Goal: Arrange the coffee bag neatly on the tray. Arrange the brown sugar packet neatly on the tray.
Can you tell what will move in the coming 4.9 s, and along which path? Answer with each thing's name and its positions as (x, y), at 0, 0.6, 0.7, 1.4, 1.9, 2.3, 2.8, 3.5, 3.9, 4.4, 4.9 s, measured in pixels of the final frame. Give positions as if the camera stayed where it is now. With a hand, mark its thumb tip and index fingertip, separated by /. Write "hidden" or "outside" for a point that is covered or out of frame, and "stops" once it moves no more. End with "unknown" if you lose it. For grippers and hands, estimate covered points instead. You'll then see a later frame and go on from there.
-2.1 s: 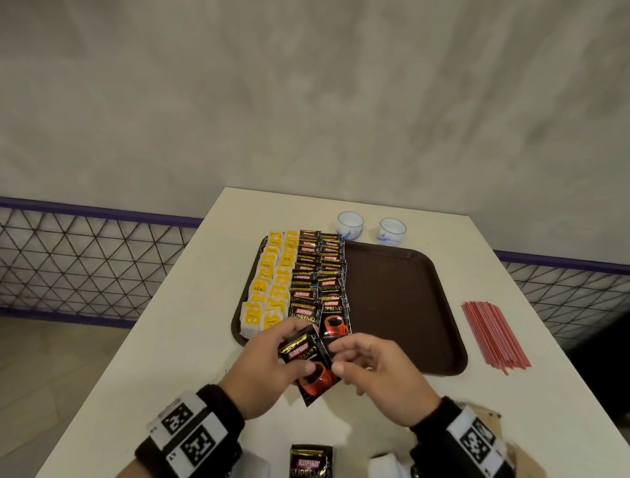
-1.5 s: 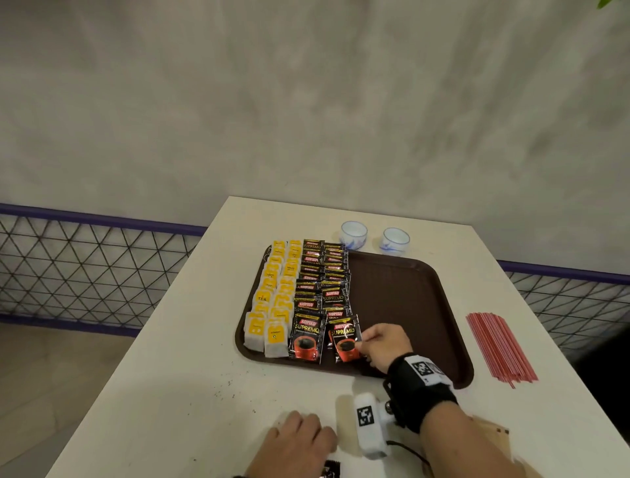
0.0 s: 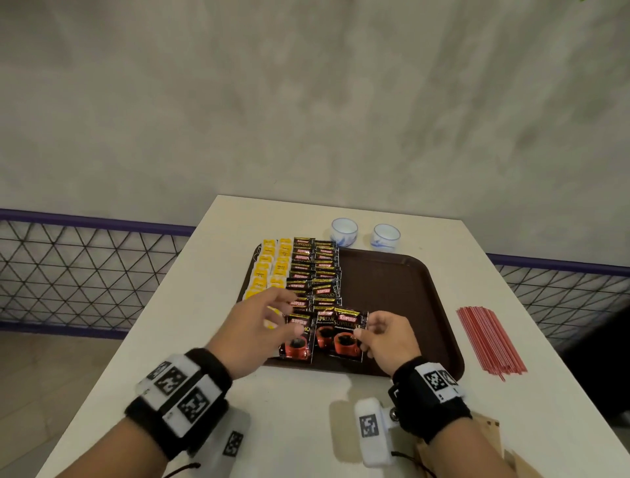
black coffee sachet: (346, 334) (333, 344) stops
brown sugar packet: hidden hidden hidden hidden outside (481, 453) (520, 398) (497, 369) (448, 350) (434, 340) (435, 338)
brown sugar packet: hidden hidden hidden hidden hidden (485, 391) (502, 356) (465, 330) (446, 320) (444, 321) (430, 316)
left hand: (304, 326)/(300, 300) outside outside outside/(408, 474) outside (429, 413)/(429, 408) (456, 387)/(459, 358) (446, 365)/(432, 326) (406, 332)/(399, 308) (396, 328)/(406, 311) (411, 327)/(409, 291)
right hand: (355, 331)/(360, 329) (367, 345)/(375, 335) (401, 353)/(404, 343) outside/(465, 463) (468, 468)/(477, 456) (494, 397)/(488, 390) (531, 372)/(502, 346) (487, 338)/(477, 320) (469, 333)/(458, 312) (459, 310)/(446, 299) (421, 296)/(419, 262)

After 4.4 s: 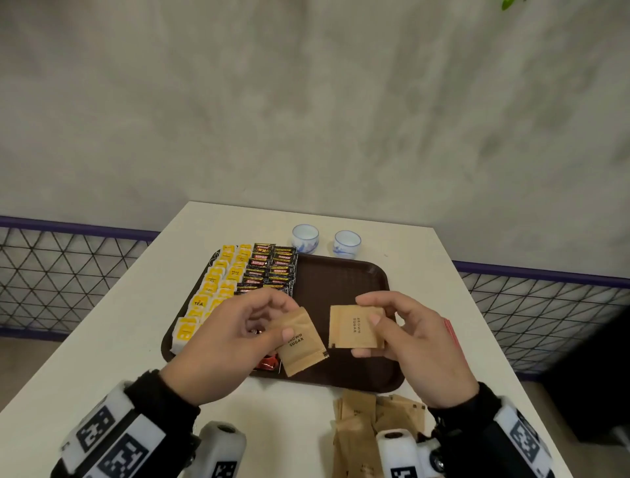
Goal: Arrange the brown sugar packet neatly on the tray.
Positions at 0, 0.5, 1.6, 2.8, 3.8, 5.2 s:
brown sugar packet: (299, 342) (314, 345) (321, 285) (308, 274) (307, 267) (307, 267)
brown sugar packet: (355, 326) (335, 320) (322, 262) (308, 257) hidden hidden
left hand: (297, 332)/(303, 315) (315, 331)/(318, 295) (272, 310)/(270, 294) (250, 327)/(252, 310) (319, 400)/(317, 370) (303, 368)/(322, 370)
right hand: (372, 315)/(358, 303) (328, 300)/(327, 266) (329, 276)/(323, 267) (314, 269)/(316, 261) (356, 382)/(348, 361) (337, 385)/(328, 376)

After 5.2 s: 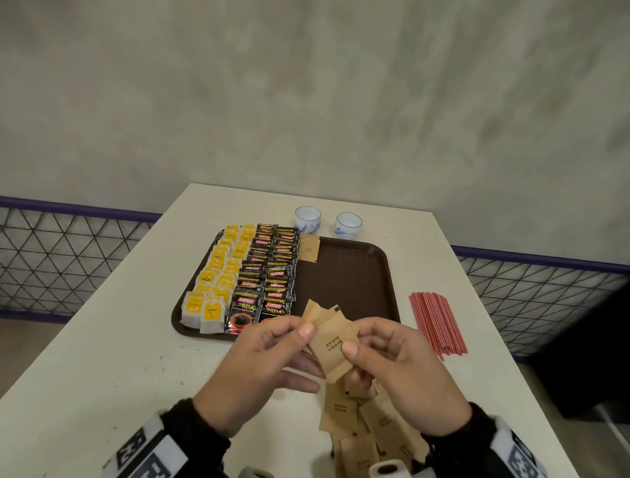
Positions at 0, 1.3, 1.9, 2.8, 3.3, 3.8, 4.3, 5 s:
brown sugar packet: (335, 345) (328, 300) (323, 259) (308, 257) (307, 251) stops
brown sugar packet: (314, 315) (308, 325) (299, 326) (291, 319) (287, 299) (317, 256) (307, 264) (307, 260)
left hand: (313, 327)/(330, 331) (311, 320)/(314, 295) (308, 331)/(295, 315) (294, 318)/(287, 308) (289, 297)/(278, 276) (266, 310)/(260, 297) (256, 319)/(249, 303) (263, 319)/(254, 309)
right hand: (343, 344)/(335, 336) (334, 297)/(339, 267) (332, 259)/(332, 249) (318, 252)/(319, 243) (294, 285)/(290, 279) (329, 250)/(325, 246) (316, 257)/(314, 252) (324, 258)/(322, 247)

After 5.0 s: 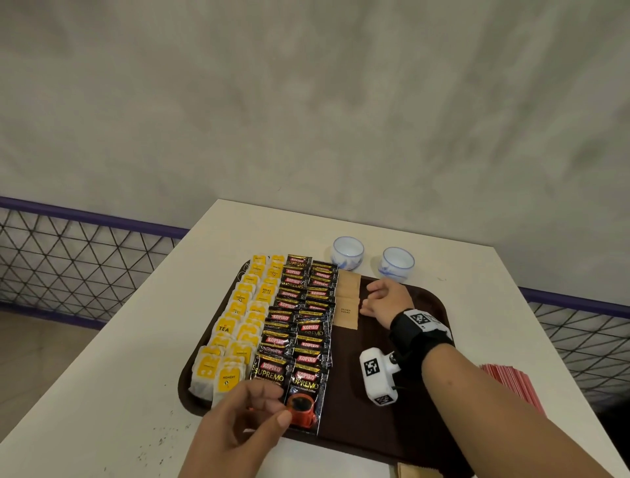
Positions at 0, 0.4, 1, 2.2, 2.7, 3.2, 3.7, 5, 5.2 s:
brown sugar packet: hidden hidden hidden (445, 477) (381, 331) (345, 317) (344, 318) (346, 308) (346, 308)
brown sugar packet: hidden hidden outside outside outside (262, 467) (276, 456) (344, 329) (343, 328)
left hand: (296, 420)/(284, 398) (324, 458)/(315, 432) outside outside outside (286, 472)/(284, 461) (285, 446)/(284, 435) outside/(275, 432) outside/(273, 431)
right hand: (368, 306)/(366, 293) (396, 341)/(395, 330) outside outside/(454, 473) (393, 351)/(397, 343) (355, 327)/(356, 322) (355, 326)/(361, 323) (353, 333)/(359, 326) (354, 332)/(358, 325)

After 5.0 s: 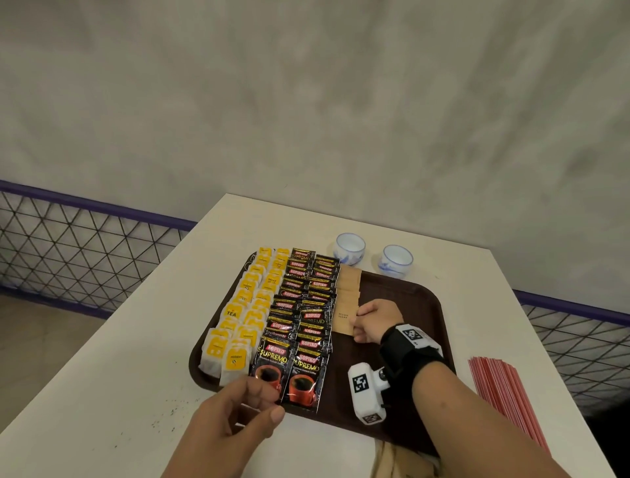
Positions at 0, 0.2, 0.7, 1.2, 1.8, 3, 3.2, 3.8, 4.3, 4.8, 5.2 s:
brown sugar packet: hidden hidden hidden hidden outside (352, 329) (345, 323) (343, 330) stops
brown sugar packet: hidden hidden hidden hidden (367, 472) (275, 420) (270, 415) (269, 419) (273, 416) (260, 420) (263, 420)
left hand: (294, 437)/(281, 400) (288, 434)/(279, 401) (307, 429)/(288, 420) outside/(398, 473) outside/(377, 460) (270, 430)/(274, 392) (263, 423)/(267, 386) (262, 427)/(266, 391) (267, 424)/(271, 389) (252, 426)/(255, 390) (255, 429)/(258, 391)
right hand: (353, 323)/(358, 316) (354, 322)/(357, 315) (362, 319)/(368, 320) outside outside (359, 342)/(355, 345) (357, 340)/(349, 347) (349, 336)/(355, 344) (355, 328)/(360, 337) (344, 306)/(357, 316) (344, 309)/(360, 315)

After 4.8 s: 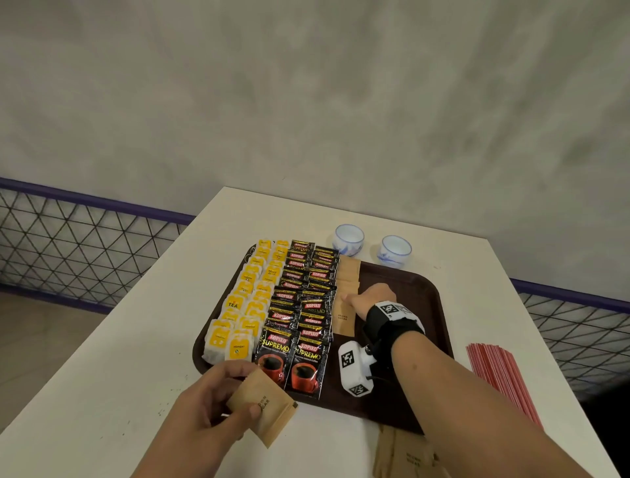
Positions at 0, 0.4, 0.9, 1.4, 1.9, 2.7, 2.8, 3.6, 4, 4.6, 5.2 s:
brown sugar packet: (264, 406) (267, 406) (283, 392) (365, 338) (344, 328) stops
brown sugar packet: hidden hidden hidden hidden hidden hidden hidden hidden (408, 475) (439, 379) (409, 351)
left hand: (256, 412)/(259, 377) (259, 415)/(262, 379) (277, 397)/(287, 366) (300, 383)/(305, 347) (285, 394)/(291, 368) (291, 402)/(295, 376) (309, 422)/(314, 398) outside outside (310, 471)/(335, 465) (306, 462)/(327, 467)
right hand: (344, 297)/(357, 306) (343, 299)/(360, 305) (340, 294)/(347, 300) (365, 343)/(371, 334) (344, 332)/(358, 324) (353, 323)/(367, 317) (373, 324)/(383, 320) outside/(426, 464) outside/(392, 451) (458, 412)/(438, 355) (405, 373)/(426, 310)

